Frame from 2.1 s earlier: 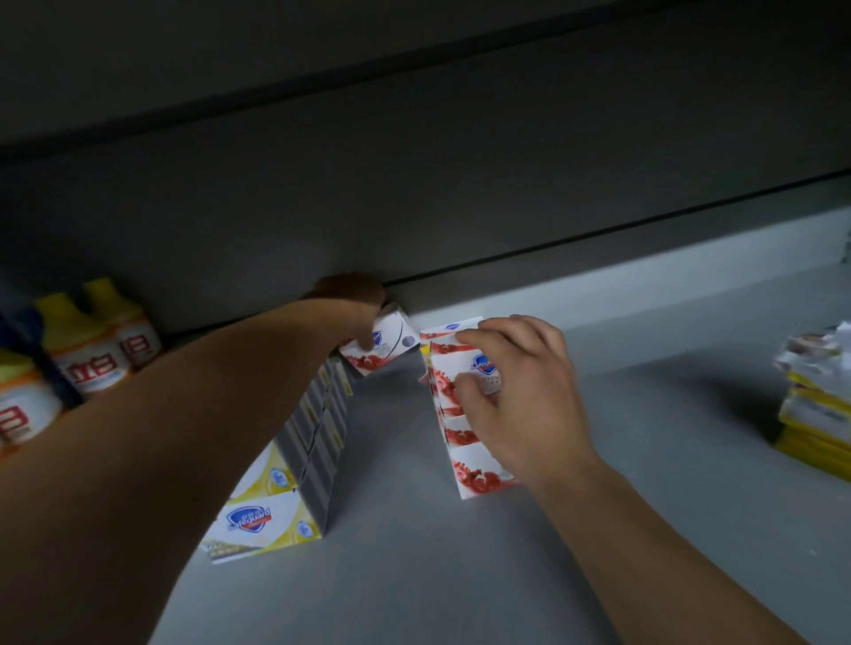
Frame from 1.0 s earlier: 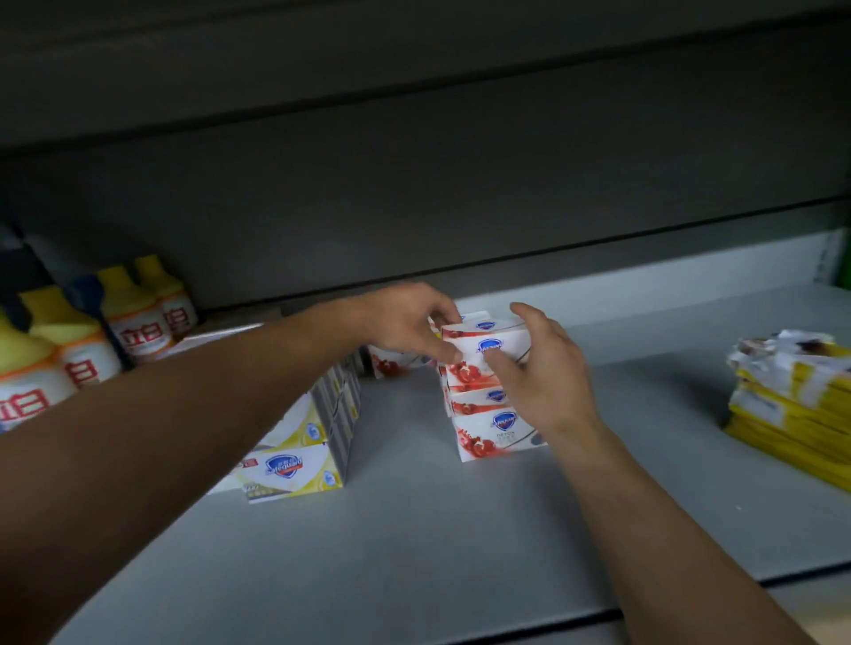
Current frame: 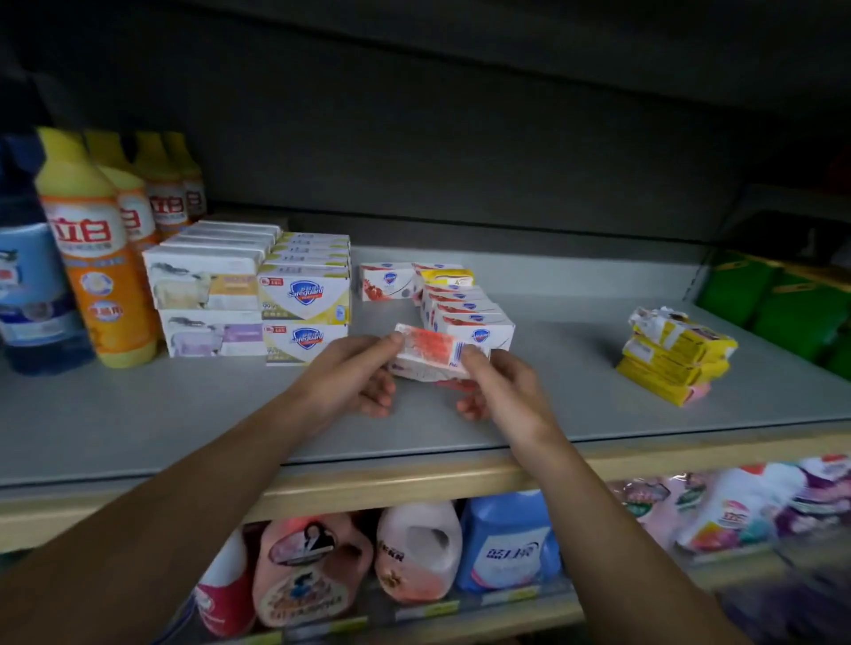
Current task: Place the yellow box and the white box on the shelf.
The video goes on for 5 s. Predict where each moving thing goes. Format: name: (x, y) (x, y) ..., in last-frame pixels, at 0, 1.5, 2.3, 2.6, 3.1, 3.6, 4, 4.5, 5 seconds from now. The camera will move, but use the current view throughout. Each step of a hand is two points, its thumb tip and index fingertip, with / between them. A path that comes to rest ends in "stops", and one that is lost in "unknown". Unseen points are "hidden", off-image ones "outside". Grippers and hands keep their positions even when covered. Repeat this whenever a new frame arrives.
white pomegranate soap box: (433, 354) (435, 282) (375, 275) (381, 284) (372, 283) (374, 284) (375, 283) stops
white pomegranate soap box: (483, 334) (483, 334) (483, 334) (483, 334) (483, 334) (483, 334) (483, 334) (465, 338) (438, 359)
left hand: (405, 331)/(400, 364) (367, 273)/(363, 247) (333, 310)/(314, 266) (332, 305)/(315, 264) (334, 304)/(314, 263) (333, 304)/(314, 262) (330, 305)/(312, 263) (328, 304)/(316, 253) (378, 363)/(374, 313)
right hand: (460, 348)/(458, 367) (442, 307)/(443, 268) (378, 269)/(379, 251) (388, 286)/(387, 259) (381, 280)/(379, 266) (387, 283)/(381, 263) (380, 285)/(379, 257) (470, 317)/(482, 301) (458, 369)/(454, 330)

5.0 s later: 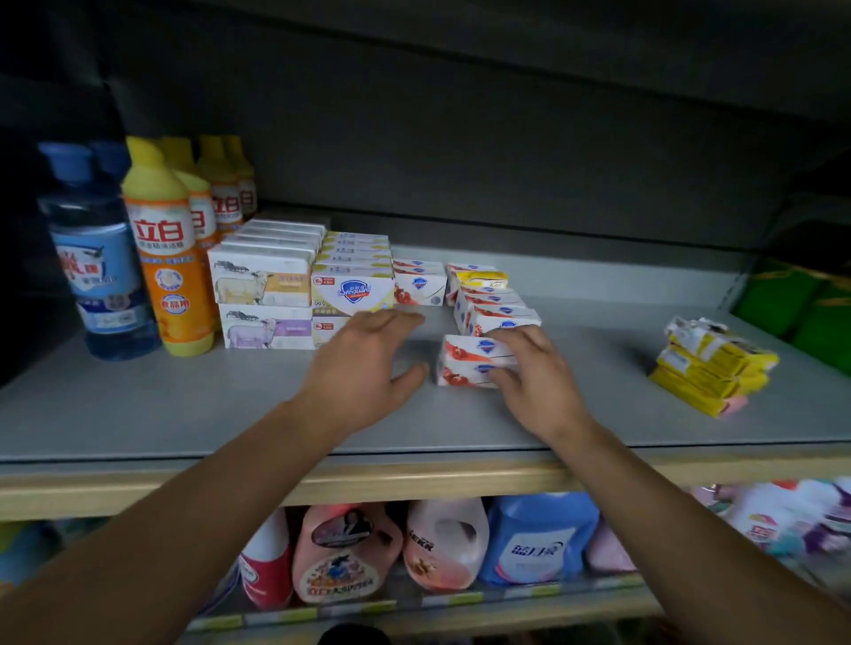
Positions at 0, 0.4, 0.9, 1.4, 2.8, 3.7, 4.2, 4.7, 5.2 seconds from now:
white pomegranate soap box: (475, 362) (423, 366) (439, 372) (442, 363) (446, 385) (433, 280) (428, 295) (430, 296) (423, 293)
left hand: (422, 364)/(419, 317) (403, 357)/(400, 350) (401, 337)/(401, 390) (412, 358)/(412, 373) (444, 388)/(441, 340) (432, 281)/(437, 260) (419, 292)/(422, 274) (420, 291)/(423, 275) (493, 295)/(497, 271)
right hand: (494, 373)/(491, 334) (438, 407)/(456, 330) (484, 349)/(459, 378) (479, 357)/(465, 361) (503, 341)/(501, 329) (501, 327)/(501, 298) (497, 327)/(500, 297) (501, 333)/(501, 300) (523, 326)/(516, 301)

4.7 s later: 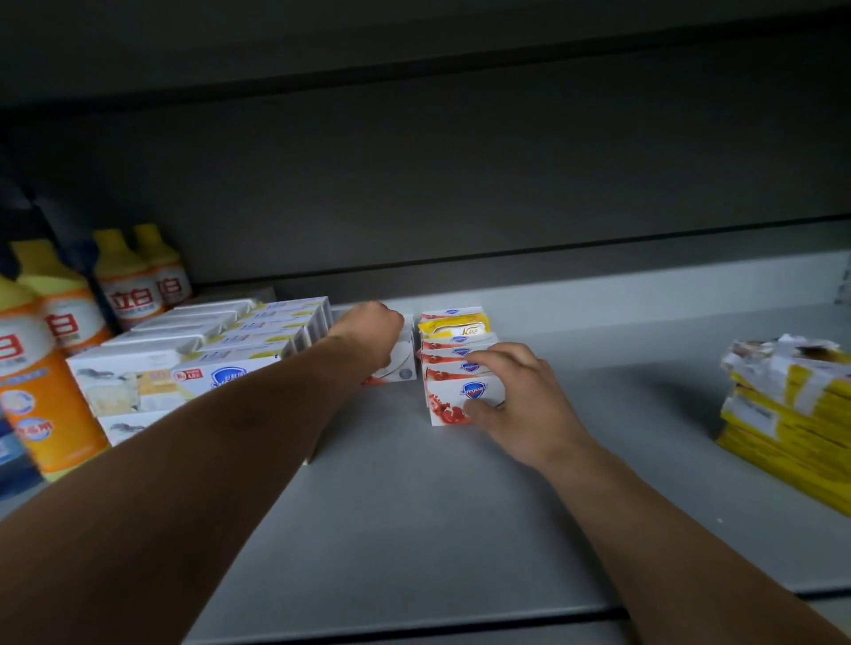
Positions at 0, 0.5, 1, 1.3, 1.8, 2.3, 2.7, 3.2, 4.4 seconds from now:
white pomegranate soap box: (398, 356) (350, 356) stops
white pomegranate soap box: (464, 398) (468, 396) (333, 457) (326, 433) (339, 430) (357, 443) (349, 451) (363, 471) (383, 374)
left hand: (380, 354)/(384, 333) (434, 351)/(440, 317) (318, 425)/(338, 423) (275, 397)/(323, 430) (302, 404)/(318, 437) (320, 442)/(320, 404) (319, 444)/(314, 426) (351, 458)/(337, 405) (386, 376)/(379, 347)
right hand: (469, 399)/(465, 352) (491, 387)/(475, 353) (350, 496)/(364, 386) (347, 448)/(376, 433) (371, 432)/(375, 426) (406, 460)/(403, 411) (401, 466)/(389, 418) (407, 450)/(401, 405) (461, 383)/(466, 342)

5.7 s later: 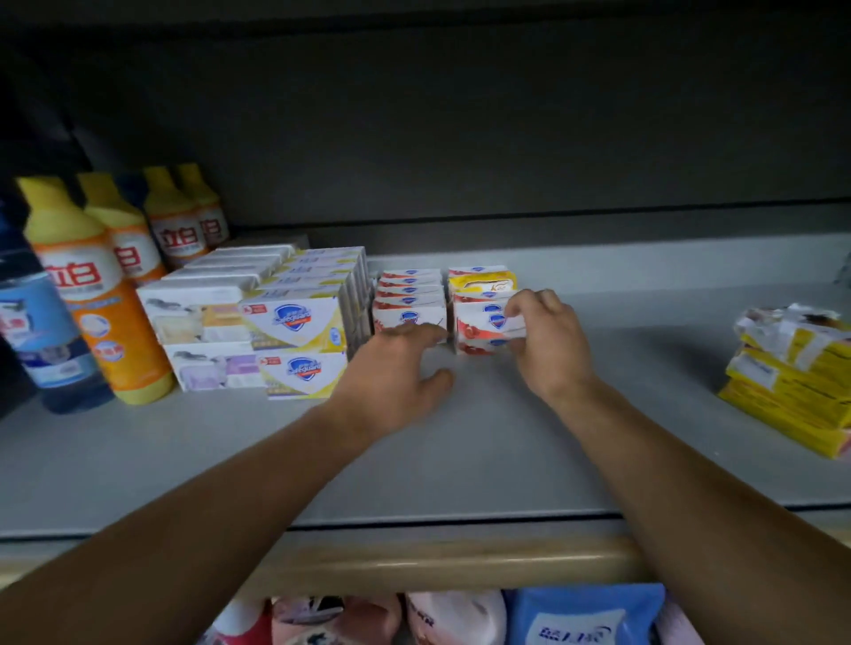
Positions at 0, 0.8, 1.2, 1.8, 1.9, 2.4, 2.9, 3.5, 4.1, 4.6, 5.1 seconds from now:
white pomegranate soap box: (488, 323) (427, 376) (437, 383) (454, 374) (452, 367) (443, 392) (437, 344) (432, 336) (431, 332) (394, 328) (394, 328)
white pomegranate soap box: (486, 314) (486, 314) (486, 314) (486, 314) (486, 314) (486, 314) (486, 314) (486, 314) (487, 318) (480, 350) (424, 380)
left hand: (446, 371)/(446, 331) (391, 323)/(407, 347) (404, 332)/(404, 378) (425, 372)/(425, 329) (427, 376)/(425, 318) (432, 384)/(424, 347) (427, 337)/(434, 297) (426, 331)/(425, 311) (420, 328)/(417, 310) (452, 355)/(439, 311) (418, 364)/(421, 353)
right hand: (519, 340)/(507, 311) (456, 394)/(474, 336) (491, 344)/(475, 382) (499, 379)/(502, 344) (498, 385)/(503, 348) (488, 393)/(483, 355) (514, 324)/(518, 301) (485, 329)/(495, 287) (505, 327)/(506, 294) (515, 330)/(511, 315) (464, 418)/(480, 330)

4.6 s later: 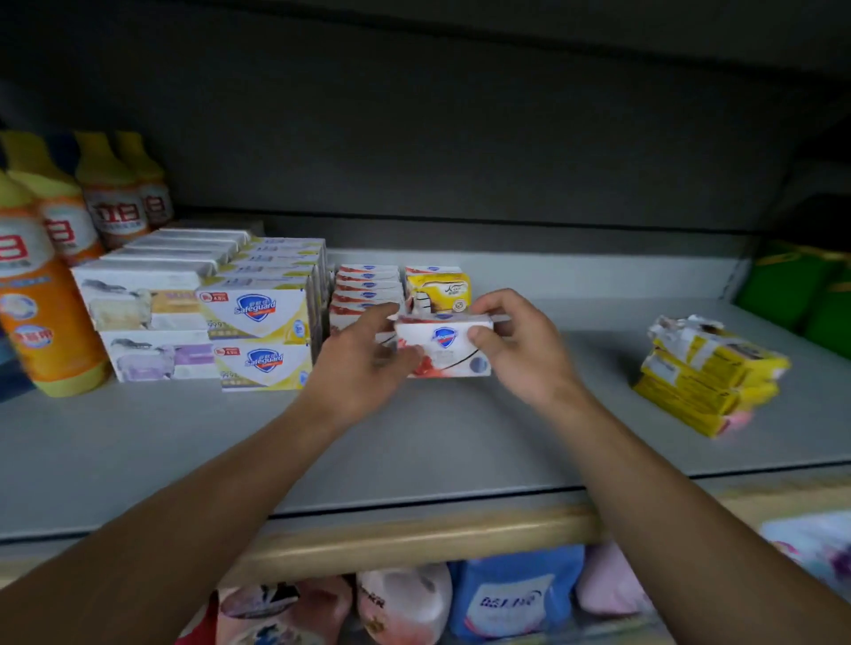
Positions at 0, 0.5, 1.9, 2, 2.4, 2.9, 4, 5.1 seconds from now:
white pomegranate soap box: (444, 346) (394, 373) (419, 375) (421, 377) (415, 373) (407, 397) (388, 342) (363, 338)
left hand: (416, 350)/(403, 308) (384, 358)/(386, 347) (383, 359)/(379, 329) (388, 369)/(392, 340) (388, 379)/(388, 337) (392, 397)/(389, 355) (380, 351)/(377, 311) (422, 401)/(412, 382)
right hand: (473, 329)/(471, 315) (428, 409)/(444, 328) (452, 395)/(462, 339) (448, 406)/(455, 347) (447, 398)/(450, 351) (447, 373)/(452, 345) (496, 393)/(499, 372) (449, 341)/(465, 306)

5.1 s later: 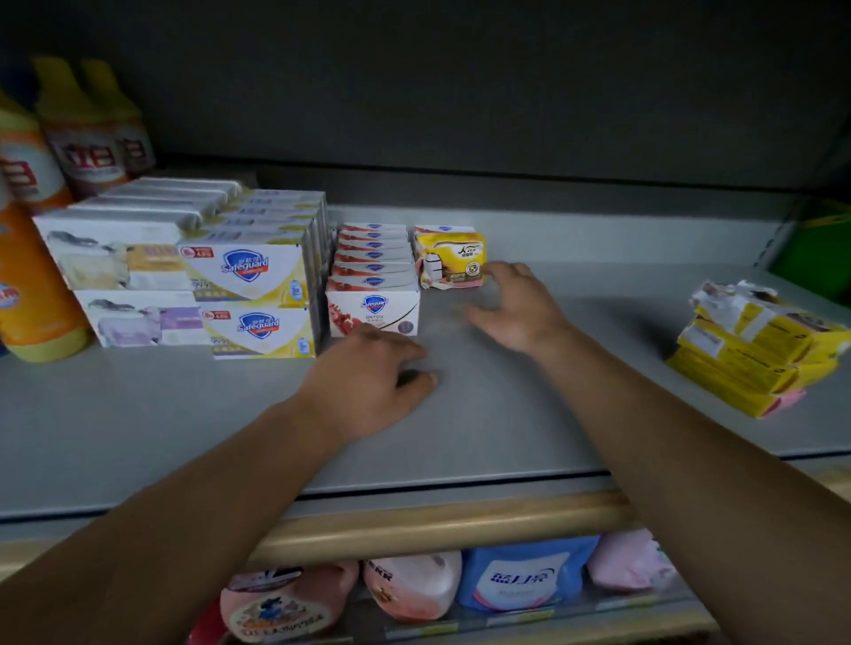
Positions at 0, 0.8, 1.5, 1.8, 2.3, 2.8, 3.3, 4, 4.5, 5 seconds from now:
crumpled yellow soap box: (451, 259) (476, 289) (441, 338) (443, 342) (625, 394) outside (848, 390) outside outside hidden
left hand: (435, 373)/(423, 352) (433, 315)/(414, 283) (419, 309)/(430, 324) (425, 325)/(432, 330) (588, 357)/(592, 364) (687, 472)/(637, 406) (683, 474)/(643, 404) (499, 413)/(486, 369) (361, 402)/(355, 377) (356, 390)/(353, 376)
right hand: (464, 307)/(482, 268) (488, 300)/(502, 278) (460, 377)/(471, 315) (454, 386)/(486, 295) (606, 447)/(652, 371) outside outside (569, 408)/(580, 368) (460, 341)/(473, 307) (433, 265)/(447, 227)

